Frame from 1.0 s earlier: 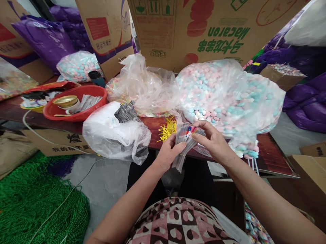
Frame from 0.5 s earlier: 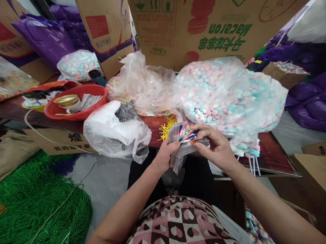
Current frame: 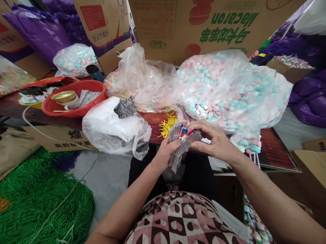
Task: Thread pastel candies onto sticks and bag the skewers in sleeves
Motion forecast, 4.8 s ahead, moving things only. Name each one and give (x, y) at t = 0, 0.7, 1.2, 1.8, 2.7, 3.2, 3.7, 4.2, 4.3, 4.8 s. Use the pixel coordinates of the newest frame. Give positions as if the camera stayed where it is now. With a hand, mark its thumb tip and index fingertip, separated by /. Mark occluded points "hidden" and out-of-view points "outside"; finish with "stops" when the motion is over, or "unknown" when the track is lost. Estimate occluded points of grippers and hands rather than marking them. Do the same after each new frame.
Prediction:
stack of printed sleeves: (187, 142) (188, 148) (186, 147) (187, 137) (165, 131) (162, 129) (167, 127) (169, 129) (168, 130) (166, 130)
stack of printed sleeves: (177, 145) (174, 149) (173, 149) (167, 148) (143, 143) (150, 140) (210, 99) (224, 92) (226, 93) (226, 93)
left hand: (180, 140)/(185, 139) (176, 139)/(185, 141) (178, 141)/(184, 144) (170, 138)/(176, 144) (141, 135)/(150, 136) (143, 131)/(155, 130) (167, 123)/(165, 117) (166, 127)/(165, 126) (164, 126)/(165, 128) (168, 122)/(169, 124)
right hand: (190, 143)/(187, 130) (187, 152)/(180, 144) (185, 149)/(181, 146) (197, 137)/(192, 132) (169, 127)/(171, 125) (167, 134)/(165, 132) (211, 103)/(208, 105) (217, 100)/(220, 89) (203, 108)/(201, 100) (172, 122)/(172, 124)

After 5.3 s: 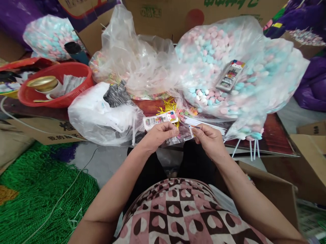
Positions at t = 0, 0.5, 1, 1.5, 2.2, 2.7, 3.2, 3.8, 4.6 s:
clear printed sleeve: (180, 135) (189, 138) (190, 140) (205, 145) (196, 133) (195, 136) (191, 139) (196, 145) (194, 143)
pastel candy skewer: (258, 130) (258, 130) (258, 130) (258, 130) (272, 127) (278, 127) (225, 141) (233, 132) (206, 124)
left hand: (181, 129)/(176, 134) (185, 130)/(180, 142) (186, 136)/(181, 144) (200, 140)/(196, 144) (191, 132)/(189, 131) (191, 133)/(189, 135) (184, 136)/(185, 139) (191, 141)/(191, 143) (189, 142)/(190, 143)
right hand: (192, 128)/(194, 138) (199, 130)/(198, 142) (199, 133)/(201, 145) (220, 140)/(213, 146) (268, 140)/(262, 144) (274, 145)/(269, 146) (245, 155)/(242, 153) (246, 147)/(241, 150) (219, 140)/(214, 142)

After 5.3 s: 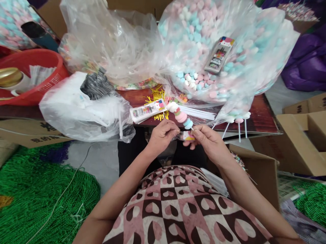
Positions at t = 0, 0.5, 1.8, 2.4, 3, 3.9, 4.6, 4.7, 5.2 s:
clear printed sleeve: (183, 136) (176, 128) (178, 134) (181, 131) (161, 93) (148, 98) (166, 103) stops
pastel candy skewer: (181, 117) (203, 114) (199, 134) (189, 133) (179, 116) (160, 114) (166, 103) stops
left hand: (180, 131)/(180, 132) (170, 127)/(171, 129) (170, 132)/(171, 133) (178, 128)/(178, 128) (182, 102)/(186, 98) (154, 85)/(158, 85) (178, 115)/(184, 117) (178, 116)/(183, 121) (176, 121)/(173, 131)
right hand: (192, 131)/(192, 136) (210, 129)/(206, 134) (219, 138)/(217, 139) (206, 135)/(203, 138) (188, 129)/(185, 130) (178, 134)/(172, 135) (179, 130)/(175, 136) (177, 132)/(172, 134) (178, 133)/(173, 134)

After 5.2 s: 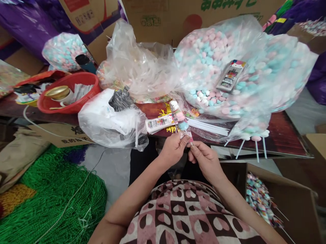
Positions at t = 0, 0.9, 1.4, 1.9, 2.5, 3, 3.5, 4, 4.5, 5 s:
clear printed sleeve: (179, 117) (181, 117) (212, 146) (209, 140) (159, 114) stops
pastel candy skewer: (179, 117) (181, 119) (212, 148) (208, 142) (160, 115) stops
left hand: (189, 135)/(186, 144) (193, 131)/(195, 140) (212, 163)/(206, 177) (204, 153)/(204, 165) (163, 121)/(167, 129) (162, 117)/(166, 124) (163, 118)/(166, 126) (164, 118)/(166, 126) stops
right hand: (190, 146)/(185, 146) (186, 149)/(182, 153) (220, 155)/(200, 135) (205, 146)/(199, 136) (179, 128)/(179, 127) (183, 123)/(184, 124) (183, 122)/(183, 123) (191, 123)/(191, 127) (191, 124)/(191, 127) (193, 123)/(190, 121)

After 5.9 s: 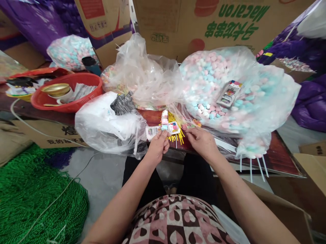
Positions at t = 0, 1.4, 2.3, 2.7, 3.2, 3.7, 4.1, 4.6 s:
clear printed sleeve: (165, 120) (165, 120) (165, 121) (165, 121) (176, 121) (179, 122) (184, 125) (201, 140)
pastel candy skewer: (165, 121) (165, 121) (165, 123) (165, 122) (176, 122) (179, 124) (183, 126) (200, 141)
gold twist tie: hidden hidden hidden (183, 128) (183, 131) (180, 136) (181, 138) (184, 156)
left hand: (169, 128)/(169, 135) (170, 128)/(169, 135) (168, 129)/(169, 136) (168, 129)/(169, 136) (178, 131)/(177, 138) (179, 131)/(179, 139) (183, 134)/(181, 143) (191, 146)/(188, 160)
right hand: (188, 133)/(185, 132) (193, 129)/(192, 134) (189, 134)/(187, 136) (186, 128)/(186, 129) (188, 132)/(187, 134) (185, 139)/(182, 139) (185, 140)/(182, 141) (190, 151)/(184, 136)

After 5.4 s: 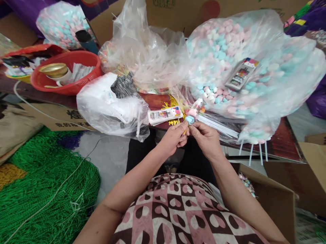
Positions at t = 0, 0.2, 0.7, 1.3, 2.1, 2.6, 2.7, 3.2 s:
clear printed sleeve: (194, 111) (195, 111) (194, 132) (196, 114) (244, 178) hidden hidden hidden
pastel candy skewer: (194, 113) (194, 113) (194, 132) (195, 115) (245, 179) hidden hidden hidden
gold twist tie: (186, 131) (186, 131) (187, 124) (199, 118) hidden hidden hidden hidden
clear printed sleeve: hidden hidden hidden hidden hidden (172, 112) (172, 110) (192, 127)
left hand: (189, 118)/(187, 133) (188, 119)/(187, 134) (181, 115)/(205, 120) (192, 120)/(188, 143) (185, 117)/(186, 113) (168, 106)/(168, 110) (168, 103)/(169, 106) (191, 129)/(191, 123)
right hand: (190, 127)/(189, 129) (190, 127)/(190, 131) (196, 124)/(197, 126) (199, 123)/(198, 127) (250, 179)/(249, 185) (256, 187)/(254, 183) (247, 175)/(242, 172) (197, 122)/(198, 124)

